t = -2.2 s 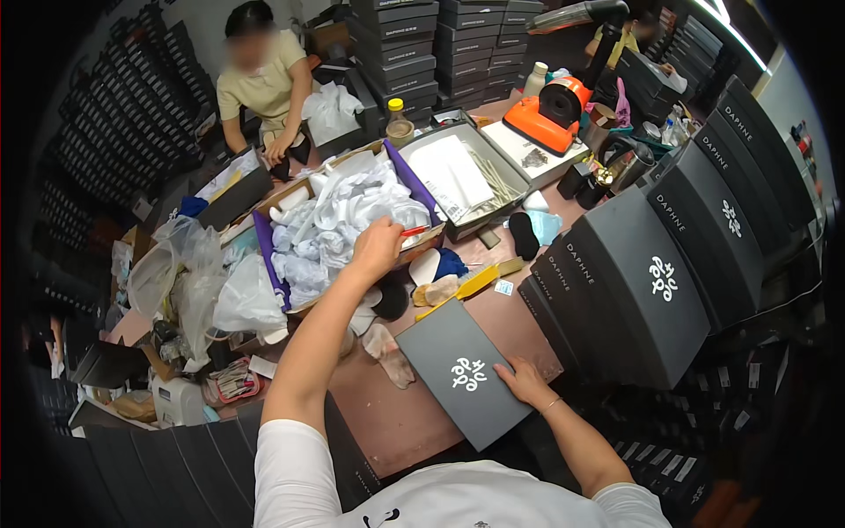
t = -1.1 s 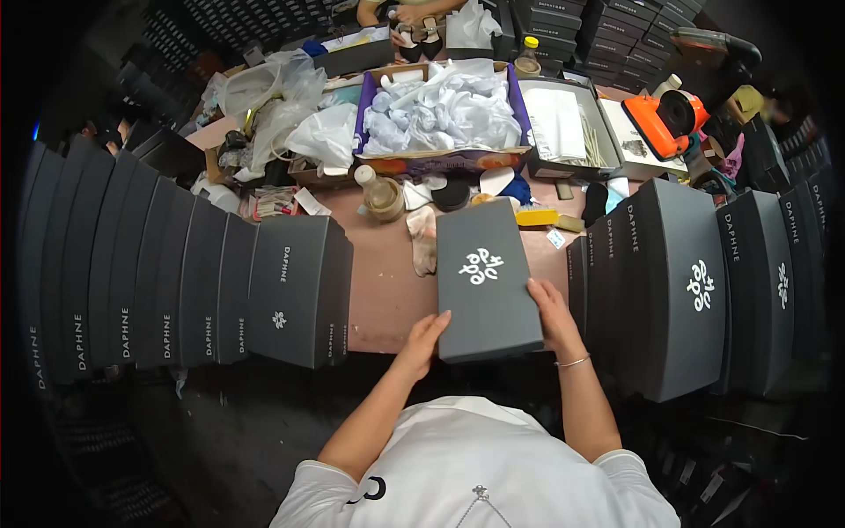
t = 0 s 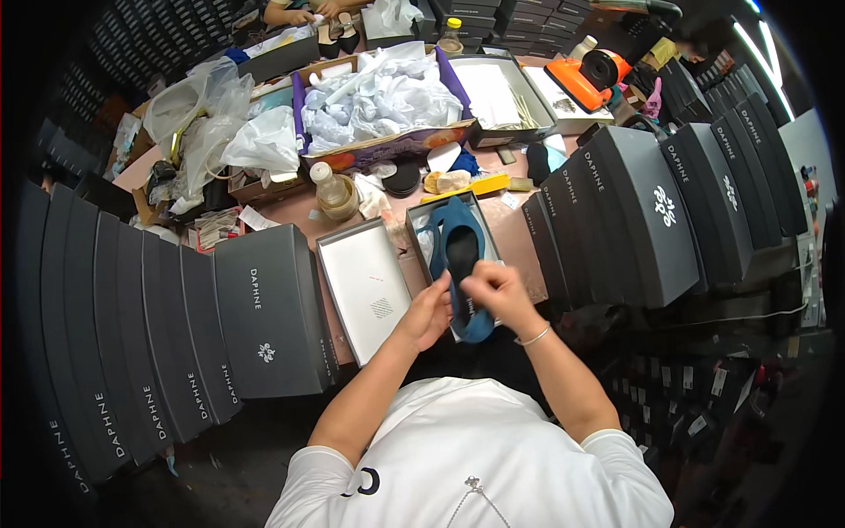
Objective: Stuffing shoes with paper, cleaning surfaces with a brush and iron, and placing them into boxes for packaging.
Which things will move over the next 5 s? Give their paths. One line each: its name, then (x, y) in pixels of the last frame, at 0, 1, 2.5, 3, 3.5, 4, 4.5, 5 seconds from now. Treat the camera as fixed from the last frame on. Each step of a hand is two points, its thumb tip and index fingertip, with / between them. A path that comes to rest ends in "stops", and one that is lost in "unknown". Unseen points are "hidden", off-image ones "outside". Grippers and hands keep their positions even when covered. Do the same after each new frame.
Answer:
teal high-heeled shoe: (461, 267) (354, 294) stops
thin dark ankle strap: hidden (454, 244) (422, 268) (428, 295) (440, 293) (438, 279) (464, 279) (455, 286)
left hand: (444, 280)/(454, 279) (470, 291)/(468, 260) (391, 280)/(396, 263) (404, 276)/(418, 268) (400, 279)/(413, 259) (438, 293)/(440, 274) (460, 269)/(467, 264) (453, 290)/(451, 272)
right hand: (465, 284)/(475, 295) (523, 270)/(526, 262) (423, 267)/(418, 264) (480, 306)/(476, 308) (471, 274)/(470, 270) (442, 276)/(443, 270) (475, 287)/(470, 279) (454, 283)/(450, 284)

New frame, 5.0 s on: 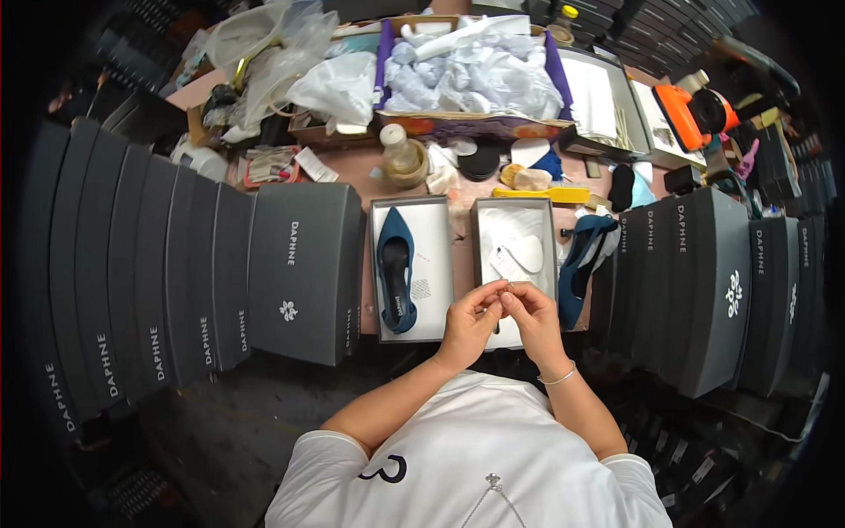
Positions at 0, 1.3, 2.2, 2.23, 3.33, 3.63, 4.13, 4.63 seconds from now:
teal high-heeled shoe: (395, 269) (395, 269) (395, 269) (395, 269) (395, 269) (395, 269) (395, 269) (412, 278)
thin dark ankle strap: (503, 297) (477, 290) (411, 332) (411, 332) (406, 321) (409, 317) (413, 310) (440, 332)
white toe insert: (527, 252) (527, 252) (527, 252) (527, 252) (527, 252) (527, 252) (519, 249) (491, 264)
left hand: (500, 301)/(504, 280) (383, 340)/(382, 325) (399, 336)/(393, 323) (399, 336)/(393, 323) (378, 311)/(382, 311) (380, 305)/(383, 306) (377, 284)/(383, 283) (419, 303)/(420, 288)
right hand: (504, 295)/(499, 293) (478, 283)/(465, 275) (414, 330)/(420, 323) (413, 332)/(418, 323) (429, 331)/(416, 294) (443, 333)/(425, 300) (514, 267)/(511, 245) (497, 272)/(496, 265)

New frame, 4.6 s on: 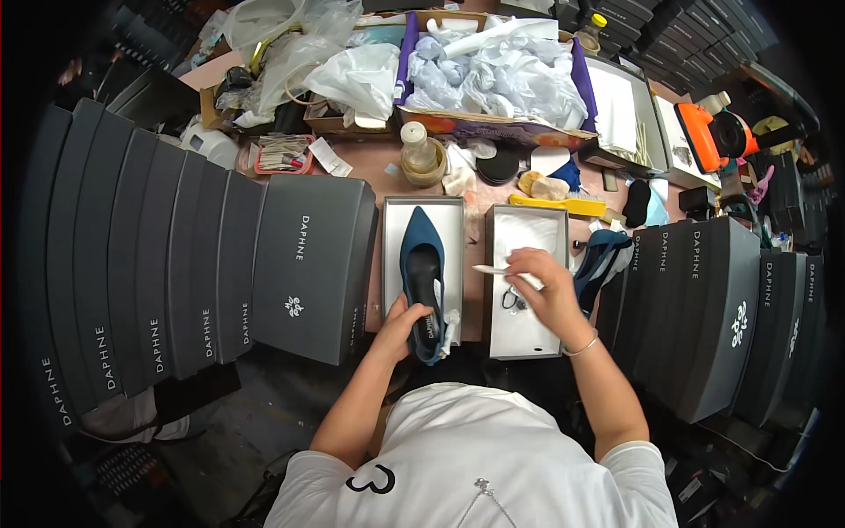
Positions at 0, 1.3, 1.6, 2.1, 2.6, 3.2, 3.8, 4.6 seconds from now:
teal high-heeled shoe: (424, 281) (427, 251) stops
thin dark ankle strap: (446, 335) (399, 300) stops
thin dark ankle strap: (512, 300) (512, 300) (512, 300) (512, 300) (512, 300) (525, 265) (596, 207) (614, 212)
large white tissue sheet: (526, 238) (526, 278) (529, 250) (487, 226) (449, 191) (402, 224) (507, 245) (493, 290)
crumpled white tissue wrap: hidden (631, 255) (631, 255) (631, 255) (631, 255) (631, 255) (621, 198) (607, 201)
white toe insert: (506, 273) (406, 241) stops
left hand: (428, 305)/(430, 290) (494, 279)/(509, 265) (489, 222)/(495, 212) (464, 157)/(469, 154) (400, 125)/(399, 116) (292, 177)/(299, 168) (387, 296)/(381, 274) (412, 268)/(410, 246)
right hand: (511, 282)/(510, 275) (531, 315)/(525, 297) (557, 291)/(543, 288) (511, 313)/(515, 305) (556, 268)/(557, 268) (526, 270)/(530, 253) (604, 210)/(610, 202) (494, 309)/(501, 272)

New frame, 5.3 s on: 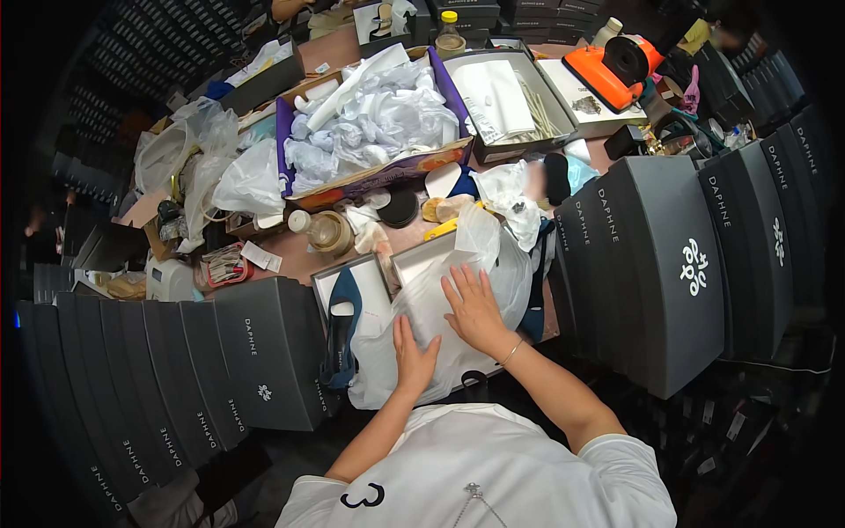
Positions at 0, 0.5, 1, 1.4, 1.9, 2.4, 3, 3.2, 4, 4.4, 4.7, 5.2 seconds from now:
teal high-heeled shoe: (537, 284) (537, 284) (537, 284) (537, 284) (537, 284) (537, 284) (537, 284) (537, 284) (544, 254) (392, 350) (458, 313) (463, 323)
thin dark ankle strap: (516, 207) (516, 207) (516, 207) (516, 207) (516, 207) (516, 207) (516, 207) hidden hidden hidden (483, 191) hidden
large white tissue sheet: (438, 317) (430, 308) (435, 290) (438, 287) (439, 293) (430, 288) (436, 295) (447, 284) (451, 282) (450, 291) stops
crumpled white tissue wrap: (510, 198) (510, 198) (510, 198) (510, 198) (510, 198) (510, 198) (510, 198) (510, 198) (510, 198) (510, 198) (496, 213) (517, 217)
left hand: (436, 336)/(406, 314) (442, 343)/(440, 325) (425, 330)/(406, 307) (425, 327)/(407, 300) (429, 332)/(411, 306) (399, 313)/(389, 301) (414, 332)/(397, 304) (437, 336)/(417, 302) (464, 331)/(470, 312) (344, 337)/(373, 304) (492, 374)/(489, 357) (500, 387)/(504, 367)
right hand: (451, 315)/(448, 275) (469, 319)/(458, 292) (438, 325)/(436, 305) (460, 348)/(456, 340) (428, 144)/(419, 123) (448, 301)/(451, 261) (469, 287)/(472, 262) (465, 290)/(481, 272) (539, 296)/(542, 294) (458, 357)/(456, 346) (490, 201)/(490, 173) (478, 242)/(479, 236)

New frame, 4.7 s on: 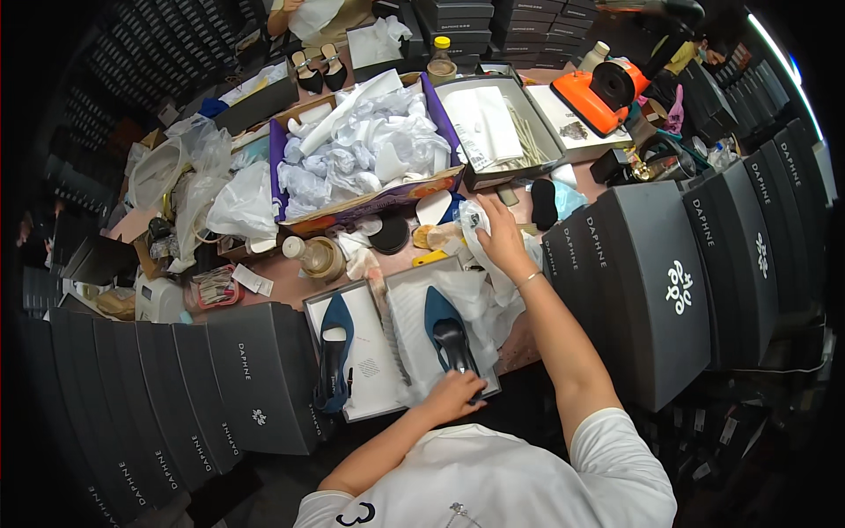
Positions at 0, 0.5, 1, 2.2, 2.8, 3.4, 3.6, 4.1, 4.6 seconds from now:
thin dark ankle strap: (474, 220) hidden hidden (433, 375) (451, 396) (444, 386) (448, 388) (465, 393) (464, 390)
crumpled white tissue wrap: (486, 242) (507, 248) stops
left hand: (484, 397)/(481, 381) (493, 409)/(496, 390) (483, 409)/(487, 390) (428, 380)/(438, 372) (449, 403)/(448, 402) (443, 393)/(441, 390) (446, 395)/(441, 390) (459, 396)/(457, 390) (441, 404)/(435, 399)
right hand: (480, 230)/(480, 203) (469, 270)/(470, 264) (477, 279)/(474, 269) (450, 374)/(438, 368) (474, 398)/(471, 388) (453, 382)/(453, 380) (452, 383)/(454, 380) (469, 393)/(471, 382) (485, 386)/(480, 374)

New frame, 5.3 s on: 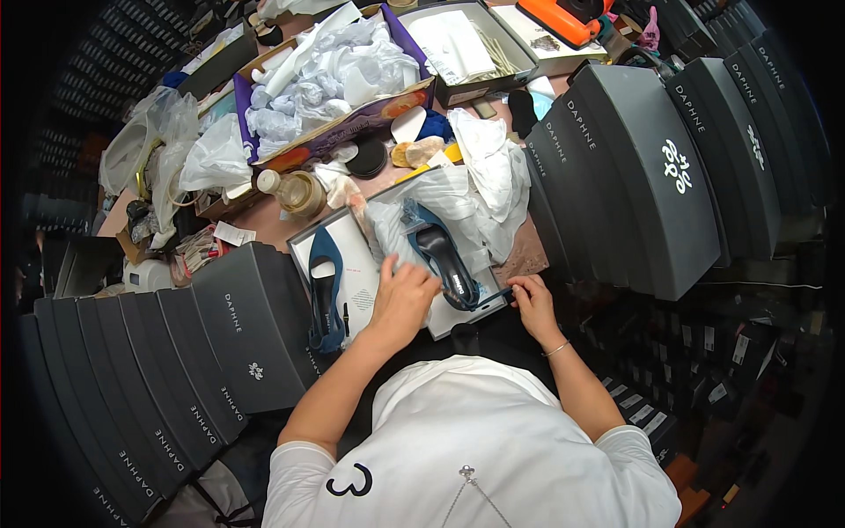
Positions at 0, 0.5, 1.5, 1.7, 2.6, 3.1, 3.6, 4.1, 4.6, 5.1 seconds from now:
teal high-heeled shoe: (442, 256) (437, 257) (432, 303) (438, 303) (403, 276) (405, 290) (415, 312) (401, 287) (449, 272) (453, 269)
thin dark ankle strap: (491, 298) (458, 303) (476, 365) (487, 363) (442, 371) (453, 368) (461, 378) (434, 387) (478, 329) hidden
white toe insert: (408, 124) (408, 124) (408, 124) (408, 124) (422, 127) (393, 276) (392, 286) (391, 264) (440, 257) (447, 255)
small white paper wad: hidden hidden hidden hidden hidden hidden hidden (440, 236) (407, 143) (349, 103)
left hand: (434, 296)/(435, 279) (430, 293)/(426, 281) (431, 293)/(447, 296) (423, 289)/(446, 291) (366, 276)/(418, 262) (378, 275)/(415, 269) (375, 299)/(423, 288) (374, 279)/(420, 271) (454, 275)/(460, 274) (467, 281)/(470, 283)
right hand: (516, 287)/(510, 282) (458, 313)/(457, 290) (431, 281)/(427, 275) (431, 278)/(430, 272) (430, 117)/(436, 116) (407, 291)/(401, 261) (402, 287)/(402, 276) (439, 246)/(437, 229) (407, 150)/(406, 128) (352, 111)/(349, 100)

